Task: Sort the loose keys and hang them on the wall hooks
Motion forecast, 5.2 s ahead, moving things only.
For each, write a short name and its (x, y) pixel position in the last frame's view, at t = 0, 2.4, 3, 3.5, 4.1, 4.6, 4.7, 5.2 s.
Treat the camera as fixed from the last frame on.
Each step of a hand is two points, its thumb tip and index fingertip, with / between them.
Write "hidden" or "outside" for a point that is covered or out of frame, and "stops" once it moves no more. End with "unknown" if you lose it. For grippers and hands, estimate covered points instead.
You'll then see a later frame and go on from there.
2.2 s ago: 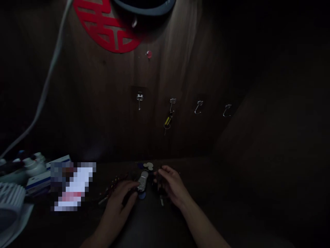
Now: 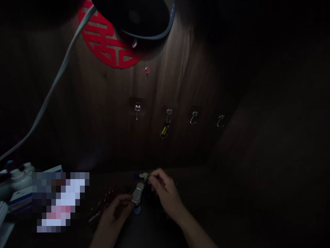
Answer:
small dark key on ring: (148, 180) (167, 131) stops
key on round metal ring: hidden hidden hidden (172, 181) (167, 183) (138, 200) (137, 201) (136, 196)
right hand: (151, 176)/(150, 183) (171, 140)/(171, 145) (177, 167)/(177, 173) (176, 182)/(174, 181) (168, 173)/(170, 176) (140, 193)/(142, 196) (138, 194)/(140, 197) (138, 206)/(139, 194)

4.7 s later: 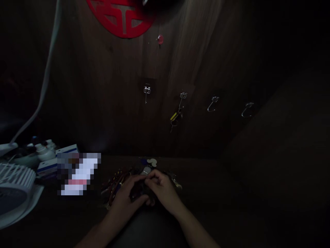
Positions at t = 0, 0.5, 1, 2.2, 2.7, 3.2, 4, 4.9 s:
key on round metal ring: (143, 185) (143, 180) (142, 178) (176, 145) (182, 114) stops
left hand: (144, 195)/(146, 176) (137, 181)/(142, 177) (137, 180)/(140, 177) (145, 202)/(152, 204) unknown
right hand: (144, 178)/(146, 181) (143, 189)/(145, 178) (147, 182)/(144, 184) (182, 141)/(180, 143) (187, 108)/(187, 112) (184, 107)/(186, 114) (175, 117)/(181, 106) (180, 168)/(177, 168)

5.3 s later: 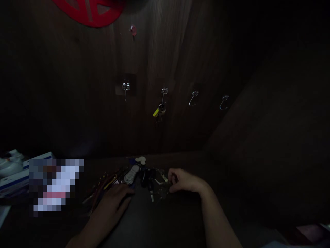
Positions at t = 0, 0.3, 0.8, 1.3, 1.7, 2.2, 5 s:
brass keys on ring: (165, 178) (165, 175) (156, 173) (130, 185) (128, 185) (130, 179) (164, 111)
left hand: (129, 198)/(136, 195) (129, 198)/(136, 196) (128, 191)/(133, 186) (134, 193)/(136, 179) (132, 190)/(130, 183) (127, 184)/(128, 181) unknown
right hand: (171, 193)/(170, 184) (170, 180)/(168, 179) (157, 164)/(157, 168) (132, 180)/(133, 182) (130, 180)/(131, 178) (132, 177)/(133, 172) (166, 99)/(165, 100)

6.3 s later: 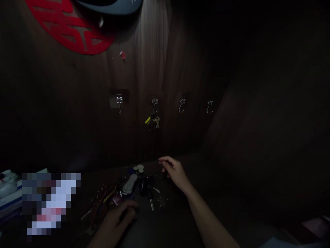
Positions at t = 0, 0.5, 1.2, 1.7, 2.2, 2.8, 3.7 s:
large silver keys on ring: hidden hidden (159, 173) (154, 177) (131, 195) (129, 190) (129, 191)
silver car key fob: (129, 185) (129, 185) (129, 177) stops
left hand: (135, 211)/(139, 209) (130, 207)/(137, 199) (127, 206)/(131, 189) (127, 199)/(131, 187) (132, 203)/(132, 185) (128, 193)/(130, 187) (127, 189)/(131, 208)
right hand: (163, 162)/(158, 160) (165, 174)/(160, 174) (163, 172)/(161, 173) (154, 167)/(155, 172) (132, 186)/(134, 192) (131, 196)/(129, 186) (138, 185)/(135, 187)

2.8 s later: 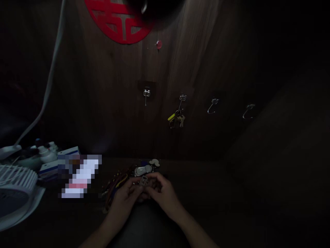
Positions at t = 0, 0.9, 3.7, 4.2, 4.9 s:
large silver keys on ring: (144, 183) (145, 184) (176, 117) (175, 119) (180, 119)
left hand: (144, 186)/(145, 180) (144, 182)/(146, 201) unknown
right hand: (146, 189)/(145, 179) (154, 181)/(151, 182) (183, 113)/(182, 109) (181, 115)/(184, 115) (179, 156)/(174, 147)

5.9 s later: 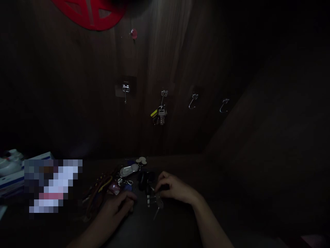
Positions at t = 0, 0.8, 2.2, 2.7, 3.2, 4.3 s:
silver key bunch: (157, 203) (139, 195) (145, 175) (170, 114) (164, 116) (165, 117)
left hand: (134, 201)/(137, 203) (135, 202)/(137, 183) (133, 192)/(136, 193) unknown
right hand: (159, 197)/(154, 193) (137, 179)/(142, 185) (150, 165)/(149, 169) (170, 103)/(169, 104) (165, 104)/(167, 106) (157, 158)/(154, 157)

